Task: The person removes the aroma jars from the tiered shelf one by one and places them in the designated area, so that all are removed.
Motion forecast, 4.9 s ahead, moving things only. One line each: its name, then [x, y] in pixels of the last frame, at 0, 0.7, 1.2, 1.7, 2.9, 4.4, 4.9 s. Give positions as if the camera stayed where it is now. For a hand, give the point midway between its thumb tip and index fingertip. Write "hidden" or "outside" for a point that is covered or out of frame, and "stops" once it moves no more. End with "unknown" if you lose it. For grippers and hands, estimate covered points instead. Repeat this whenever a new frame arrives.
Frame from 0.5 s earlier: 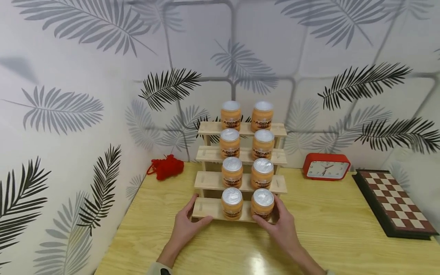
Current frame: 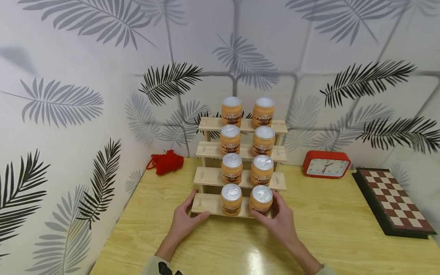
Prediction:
orange aroma jar with silver lid: [261, 200] [273, 198] [291, 196] [303, 189] [302, 184] [299, 177] [298, 178]
right hand: [256, 195] [268, 194] [286, 191] [295, 185] [295, 179] [292, 174] [297, 180]

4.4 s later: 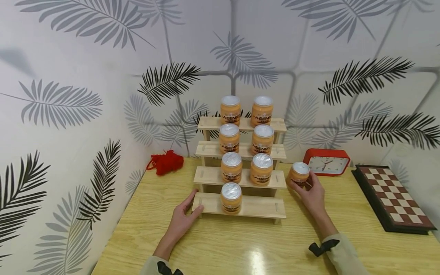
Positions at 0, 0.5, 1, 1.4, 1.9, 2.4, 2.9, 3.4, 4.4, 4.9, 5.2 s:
right hand: [292, 172] [297, 179] [297, 188] [290, 194] [267, 198] [245, 199] [234, 195] stops

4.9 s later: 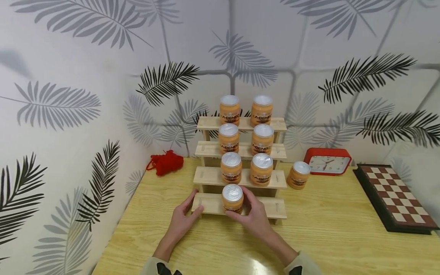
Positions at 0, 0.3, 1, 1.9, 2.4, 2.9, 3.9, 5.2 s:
orange aroma jar with silver lid: [232, 199] [234, 199] [250, 200] [274, 202] [297, 202] [313, 196] [322, 186] [321, 178]
right hand: [231, 194] [232, 194] [248, 195] [270, 196] [291, 194] [306, 190] [316, 180] [319, 174]

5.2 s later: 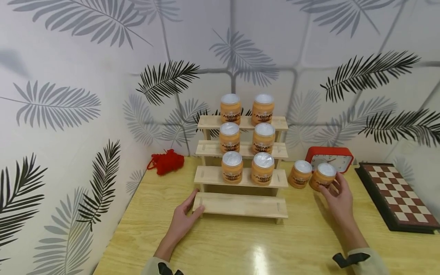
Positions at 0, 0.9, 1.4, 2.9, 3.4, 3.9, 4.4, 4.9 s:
orange aroma jar with silver lid: [263, 169] [263, 169] [263, 169] [263, 168] [263, 168] [263, 168] [266, 170] [275, 173]
right hand: [321, 174] [322, 169] [303, 171] [262, 167] [259, 166] [258, 166] [262, 169] [271, 171]

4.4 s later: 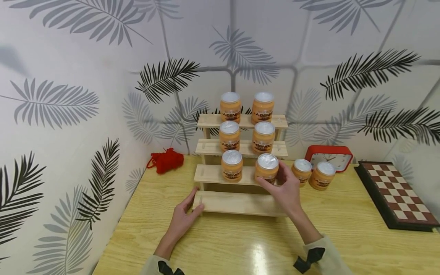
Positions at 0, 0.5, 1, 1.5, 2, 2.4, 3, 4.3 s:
orange aroma jar with silver lid: [266, 169] [275, 171] [288, 173] [305, 174] [325, 184] [338, 189] [345, 192] [346, 178]
right hand: [262, 167] [271, 170] [284, 171] [299, 171] [318, 180] [329, 184] [337, 184] [339, 174]

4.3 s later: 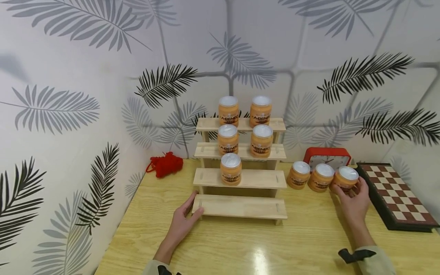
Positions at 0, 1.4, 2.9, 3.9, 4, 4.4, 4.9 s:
right hand: [337, 176] [317, 173] [239, 168] [230, 164] [230, 164] [230, 165] [233, 167]

